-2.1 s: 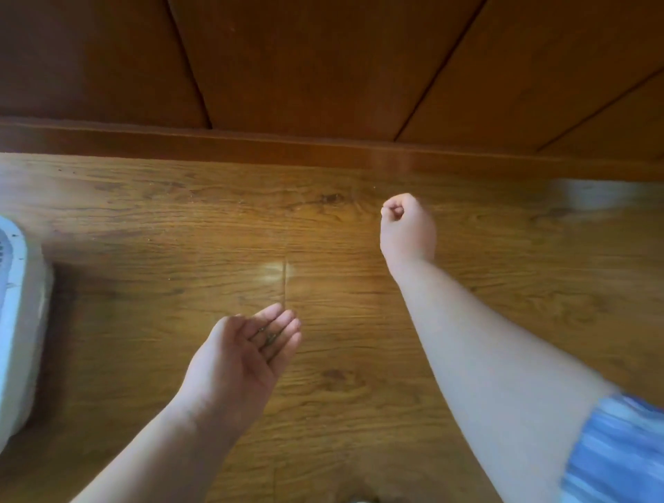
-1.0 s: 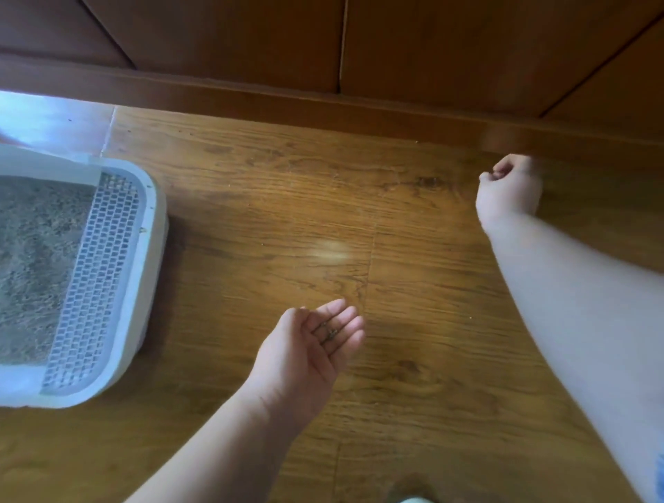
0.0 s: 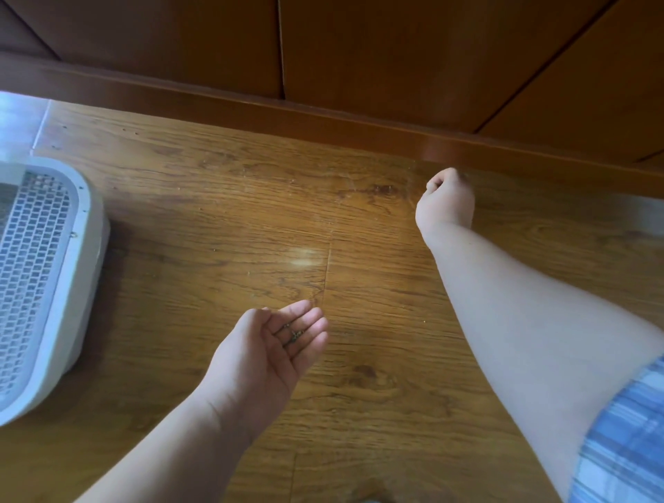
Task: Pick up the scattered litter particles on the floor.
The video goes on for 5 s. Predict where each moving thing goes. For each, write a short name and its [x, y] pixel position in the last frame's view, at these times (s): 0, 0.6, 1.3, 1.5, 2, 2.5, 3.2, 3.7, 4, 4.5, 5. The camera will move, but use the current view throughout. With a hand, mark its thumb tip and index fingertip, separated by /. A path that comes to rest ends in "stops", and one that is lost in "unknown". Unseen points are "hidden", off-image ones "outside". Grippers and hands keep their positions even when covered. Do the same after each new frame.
grey cat litter particles: [293, 335] [302, 333] [279, 326] [277, 323] [240, 341] [187, 365] [162, 397] [193, 408] [184, 403] [192, 400] [186, 382]
left hand: [276, 315]/[312, 309] [285, 314]/[319, 308] [260, 304]/[298, 299] [260, 303]/[297, 298] [218, 327]/[258, 314] [160, 355]/[203, 338] [130, 390]/[175, 368] [167, 394]/[209, 378] [156, 391]/[200, 373] [169, 386]/[211, 369] [165, 373]/[205, 355]
right hand: [443, 192]/[431, 186] [379, 273]/[370, 273] [439, 183]/[432, 179] [447, 194]/[431, 184] [260, 314]/[251, 321] [217, 251]/[210, 249] [216, 253]/[216, 257] [235, 311]/[228, 310] [226, 289]/[224, 289] [225, 282]/[224, 285] [225, 283]/[219, 289]

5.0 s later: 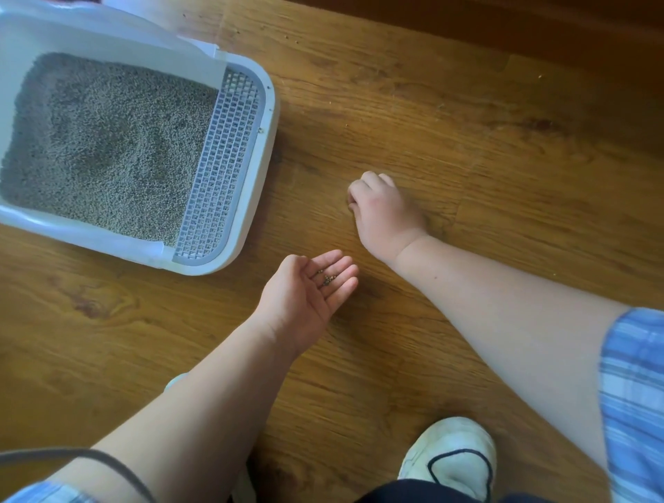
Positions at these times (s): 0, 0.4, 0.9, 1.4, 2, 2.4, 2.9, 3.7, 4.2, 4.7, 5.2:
grey cat litter particles: [326, 278] [376, 275] [415, 290] [453, 303] [434, 295] [410, 290] [401, 279] [389, 262] [382, 258] [401, 260] [402, 246]
left hand: [310, 266]/[342, 259] [363, 258]/[390, 259] [443, 288]/[480, 298] [443, 281]/[476, 290] [425, 276]/[456, 282] [401, 271]/[431, 275] [415, 255]/[436, 255] [379, 244]/[411, 242] [371, 238]/[404, 239] [390, 241]/[422, 241] [389, 230]/[423, 230]
right hand: [361, 201]/[355, 206] [389, 263]/[383, 269] [484, 314]/[482, 315] [567, 277]/[562, 274] [534, 227]/[525, 232] [516, 205]/[510, 212] [427, 267]/[419, 273] [548, 79]/[540, 81] [553, 73]/[543, 81] [428, 250]/[423, 249] [439, 220]/[428, 217]

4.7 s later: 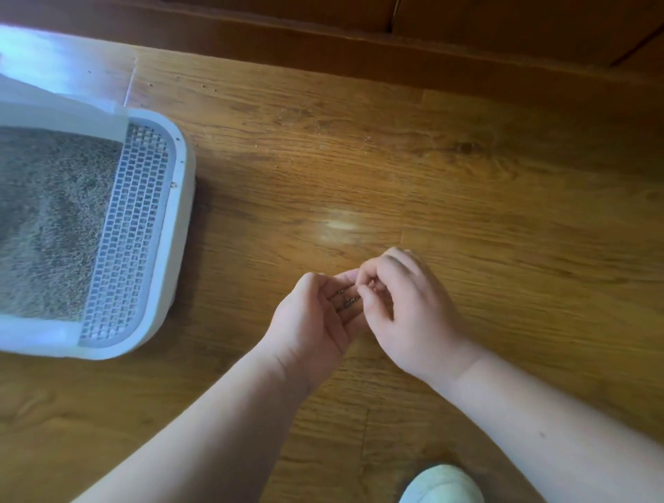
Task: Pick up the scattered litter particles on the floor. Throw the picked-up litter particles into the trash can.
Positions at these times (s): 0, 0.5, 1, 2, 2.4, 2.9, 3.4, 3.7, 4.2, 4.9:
grey cat litter particles: [348, 302] [346, 287] [310, 303] hidden hidden hidden hidden hidden hidden hidden
left hand: [332, 284]/[367, 278] [330, 271]/[365, 267] [291, 283]/[329, 277] [354, 304]/[429, 281] unknown
right hand: [371, 290]/[365, 290] [378, 256]/[366, 254] [376, 127]/[372, 130] [445, 365]/[419, 377] unknown

